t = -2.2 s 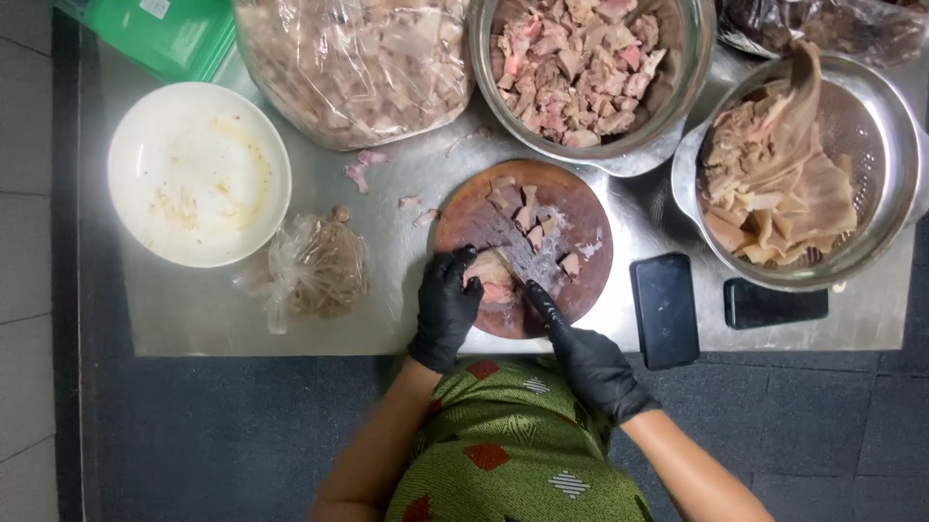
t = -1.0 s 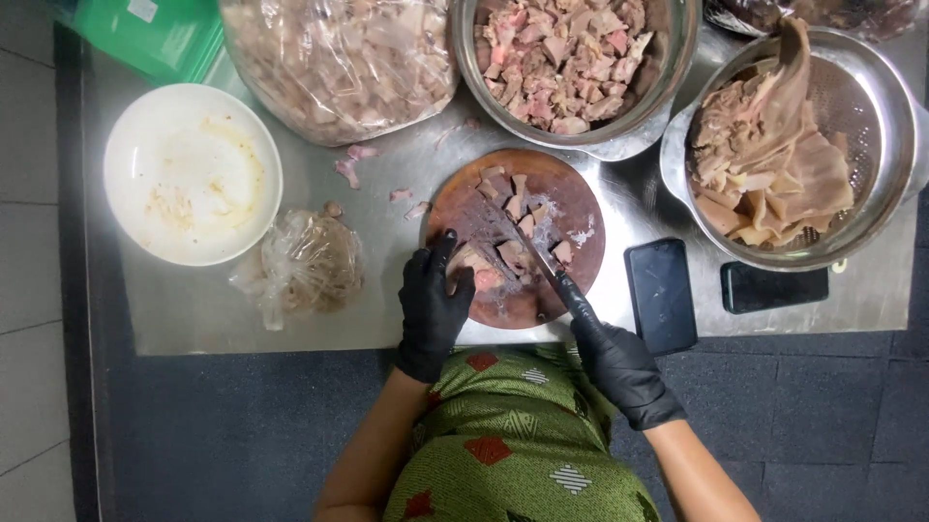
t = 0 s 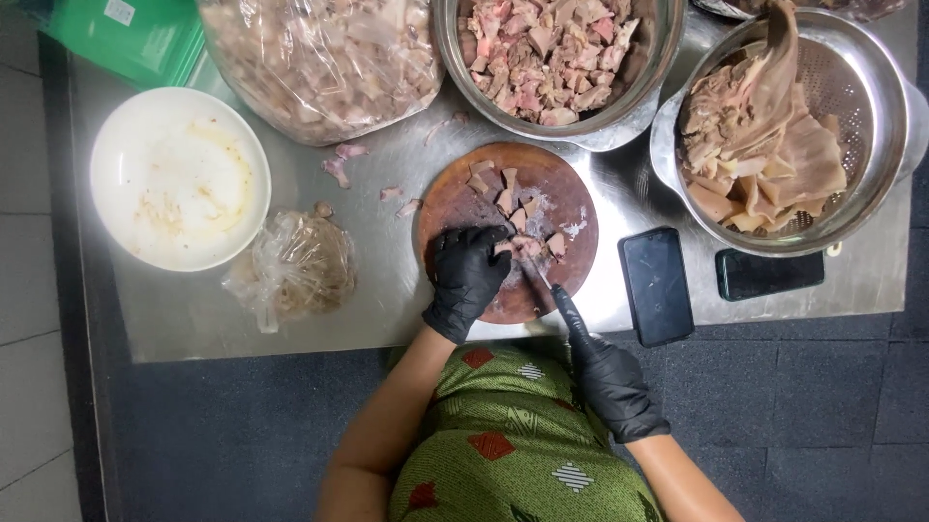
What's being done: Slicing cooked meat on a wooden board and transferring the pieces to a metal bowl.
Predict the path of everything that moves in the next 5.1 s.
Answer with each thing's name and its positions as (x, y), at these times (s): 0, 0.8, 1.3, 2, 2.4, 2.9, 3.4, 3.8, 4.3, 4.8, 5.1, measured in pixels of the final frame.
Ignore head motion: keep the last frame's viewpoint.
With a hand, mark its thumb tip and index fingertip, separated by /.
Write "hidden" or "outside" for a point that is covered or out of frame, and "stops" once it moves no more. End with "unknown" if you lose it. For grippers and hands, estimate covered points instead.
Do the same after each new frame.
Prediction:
kitchen knife: (541, 283) (499, 218) (534, 275) (535, 241) (523, 265) (510, 275) (483, 218) (593, 232) (608, 192) (627, 137) (667, 191)
bunch of chopped meat pieces: (514, 206) (514, 206) (514, 206) (528, 201) (537, 212) (537, 212) (537, 212) (537, 212) (550, 229) (584, 9) hidden
left hand: (506, 255)/(505, 233) (506, 247)/(505, 233) (505, 246)/(503, 231) (477, 248)/(477, 242) (483, 249)/(475, 236) (487, 242)/(486, 238) (486, 249)/(484, 241) (488, 160)/(496, 122) (562, 237)/(552, 200) outside (623, 221)/(618, 211)
right hand: (566, 356)/(570, 336) (530, 280)/(516, 239) (548, 348)/(549, 288) (553, 305)/(541, 294) (535, 338)/(539, 322) (535, 341)/(526, 285) (490, 292)/(490, 235) (586, 272)/(592, 238) (544, 291)/(558, 241) (608, 200)/(655, 133) (643, 240)/(689, 196)

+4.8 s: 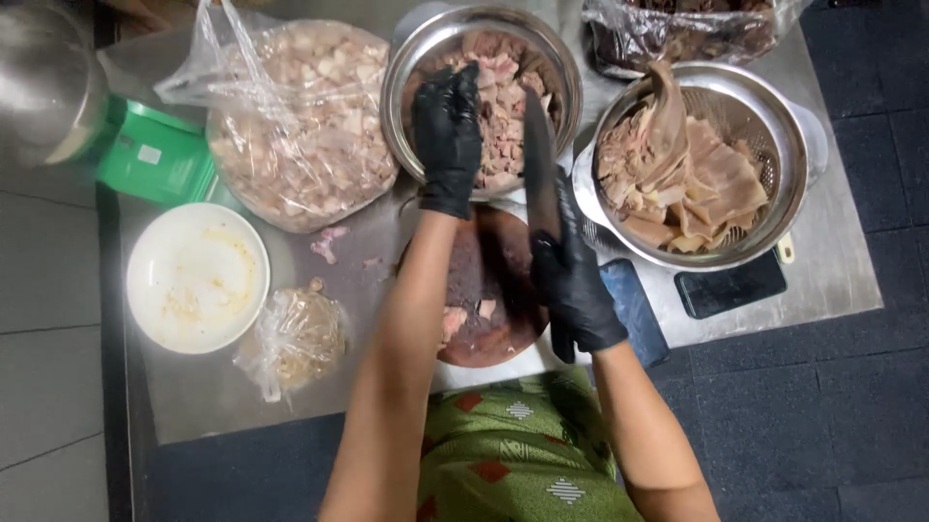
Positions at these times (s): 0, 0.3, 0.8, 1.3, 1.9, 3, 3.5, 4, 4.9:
kitchen knife: (541, 188) (591, 226) (597, 245) (570, 254) (464, 322) (482, 321) (455, 314) (411, 282) (533, 300)
pinkish chunk of cooked meat: (453, 322) (453, 322) (453, 322) (446, 317) (439, 312) (424, 304) (435, 304) (420, 313) (423, 311)
bunch of sliced pink meat pieces: hidden hidden hidden hidden hidden (472, 305) (474, 286) (474, 286) (491, 281)
left hand: (463, 76)/(475, 62) (560, 257)/(557, 249) (501, 304)/(502, 287) (491, 208)/(486, 194) (444, 326)/(425, 301) (419, 306)/(411, 295) (440, 312)/(433, 299) (438, 310)/(432, 303) (506, 306)/(495, 286)
right hand: (537, 241)/(565, 181) (580, 271)/(613, 228) (589, 293)/(625, 251) (565, 304)/(589, 263) (489, 371)/(489, 355) (516, 360)/(536, 380) (486, 376)/(475, 337) (437, 343)/(429, 298) (545, 373)/(542, 314)

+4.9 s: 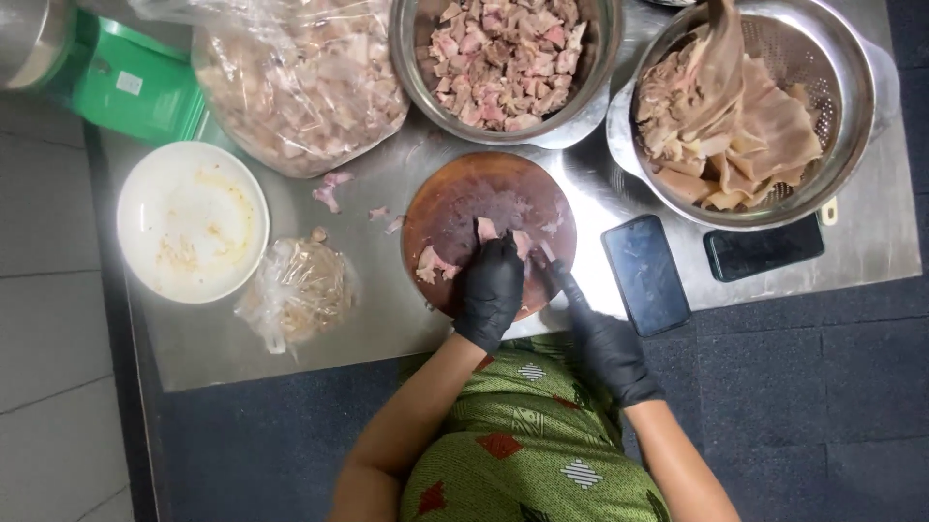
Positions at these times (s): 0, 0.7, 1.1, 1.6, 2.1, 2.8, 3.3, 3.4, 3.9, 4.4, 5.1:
kitchen knife: (549, 258) (489, 202) (521, 240) (511, 241) (524, 221) (465, 237) (470, 245) (491, 252) (471, 251) (415, 199) (512, 250)
left hand: (518, 264)/(508, 243) (512, 253)/(507, 248) (512, 266)/(506, 250) (514, 270)/(512, 250) (483, 236)/(474, 207) (463, 247)/(460, 230) (448, 228)/(436, 221) (446, 220)/(443, 217) (447, 223)/(422, 200) (441, 216)/(420, 204) (449, 195)/(445, 215)
right hand: (558, 334)/(558, 273) (505, 267)/(506, 217) (516, 295)/(543, 263) (512, 345)/(528, 270) (522, 286)/(530, 229) (480, 331)/(485, 277) (500, 317)/(491, 268) (501, 347)/(511, 289) (508, 331)/(502, 290) (446, 272)/(440, 212) (521, 305)/(531, 280)

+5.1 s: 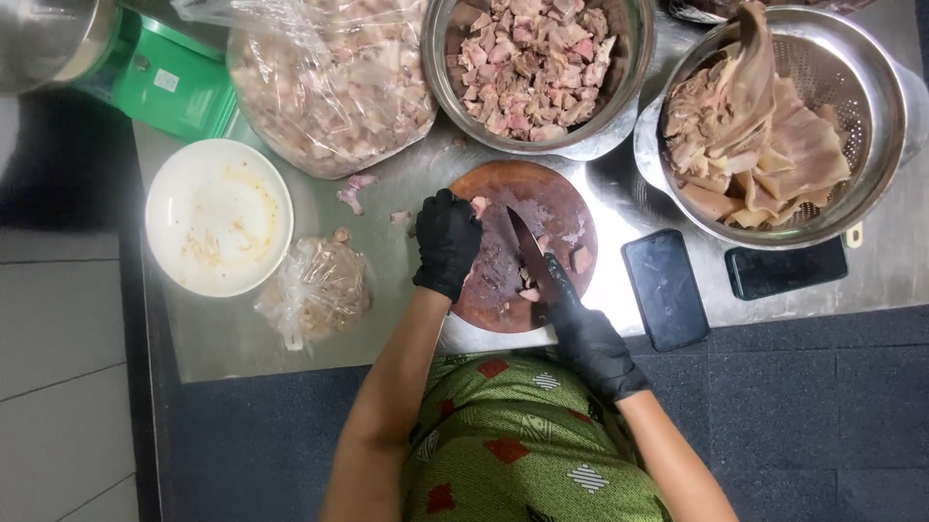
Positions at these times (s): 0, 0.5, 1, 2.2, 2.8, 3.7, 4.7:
kitchen knife: (533, 258) (485, 198) (480, 196) (479, 197) (499, 194) (664, 273) (514, 273)
pinkish chunk of cooked meat: (458, 273) (458, 273) (458, 273) (458, 273) hidden hidden (461, 253)
bunch of sliced pink meat pieces: (552, 258) (552, 258) (552, 258) (552, 258) (499, 233) (528, 200) hidden
left hand: (471, 200)/(466, 220) (472, 218)/(468, 218) (392, 203)/(389, 208) (482, 202)/(465, 203) (492, 233)/(473, 188) (535, 192)/(535, 186) (477, 259)/(458, 232)
right hand: (540, 313)/(550, 289) (504, 273)/(496, 221) (502, 267)/(507, 216) (510, 270)/(493, 218) (521, 259)/(525, 224) (654, 323)/(642, 329) (536, 321)/(537, 295)

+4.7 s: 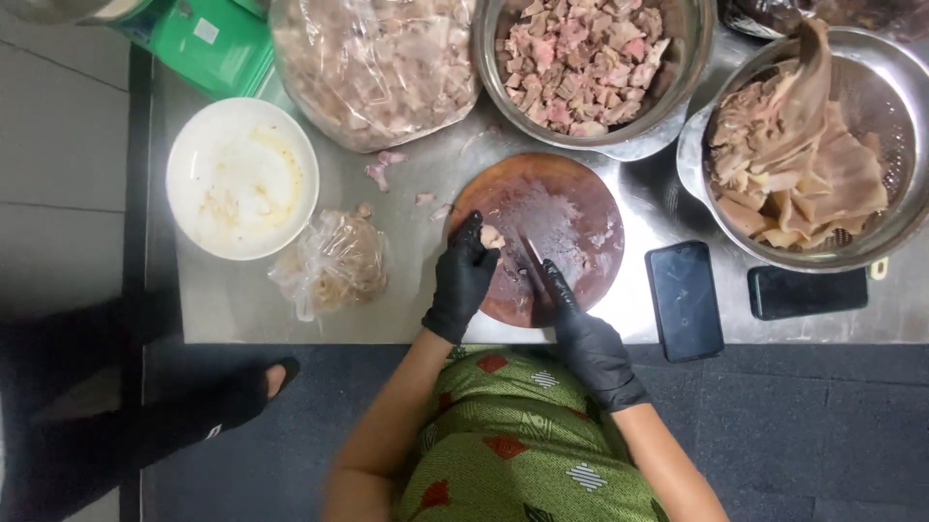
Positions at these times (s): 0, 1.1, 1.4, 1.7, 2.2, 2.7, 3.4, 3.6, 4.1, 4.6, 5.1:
kitchen knife: (537, 264) (497, 262) (481, 237) (474, 226) (572, 225) (641, 241) (605, 227) (585, 218) (540, 199) (550, 178) (577, 248)
pinkish chunk of cooked meat: (491, 236) (481, 249) (480, 249) (480, 249) (542, 271) hidden hidden hidden hidden hidden hidden
long slab of cooked meat: (775, 113) (775, 113) (775, 113) (775, 113) (775, 113) (775, 113) (775, 113) (775, 113) (774, 127) (848, 65) (697, 136)
left hand: (499, 246)/(482, 217) (476, 256)/(470, 242) (480, 257)/(477, 242) (479, 256)/(473, 242) (537, 249)/(522, 203) (576, 229)/(566, 225) (583, 58)/outside (727, 102)/(757, 38) (790, 90)/(808, 8) (852, 7)/outside (718, 87)/(679, 9)
right hand: (554, 315)/(558, 288) (515, 320)/(513, 286) (504, 305)/(494, 249) (486, 304)/(493, 250) (576, 277)/(585, 223) (638, 285)/(650, 253) (622, 290)/(611, 281) (552, 278)/(547, 252) (563, 270)/(552, 261) (569, 276)/(566, 234) (571, 286)/(590, 250)

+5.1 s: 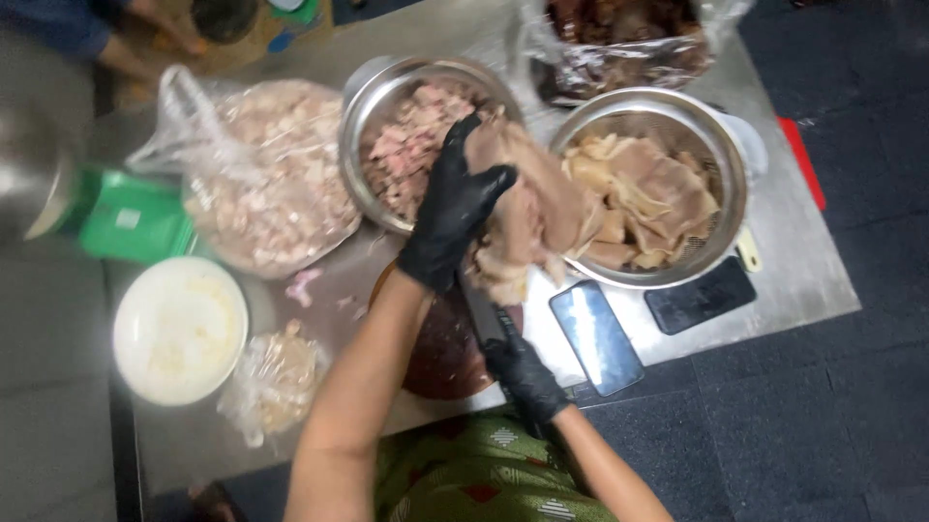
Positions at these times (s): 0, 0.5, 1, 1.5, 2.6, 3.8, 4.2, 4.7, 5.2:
kitchen knife: (482, 312) (460, 313) (411, 307) (361, 281) (437, 333) hidden (472, 307) (449, 334) (369, 299)
long slab of cooked meat: (525, 203) (427, 326) (433, 323) (439, 318) (418, 325) (421, 320) (403, 302) (435, 320) (419, 294)
left hand: (516, 168)/(474, 118) (407, 303)/(383, 289) (405, 312)/(403, 315) (398, 309)/(401, 316) (384, 334)/(361, 330) (430, 348)/(390, 338) (383, 324)/(337, 302) (373, 372)/(402, 328) (395, 309)/(414, 314)
right hand: (483, 347)/(496, 310) (498, 384)/(489, 331) (451, 374)/(435, 327) (396, 326)/(376, 282) (453, 389)/(452, 346) (430, 369)/(419, 336) (485, 351)/(490, 320) (482, 407)/(473, 364) (358, 282)/(352, 235)

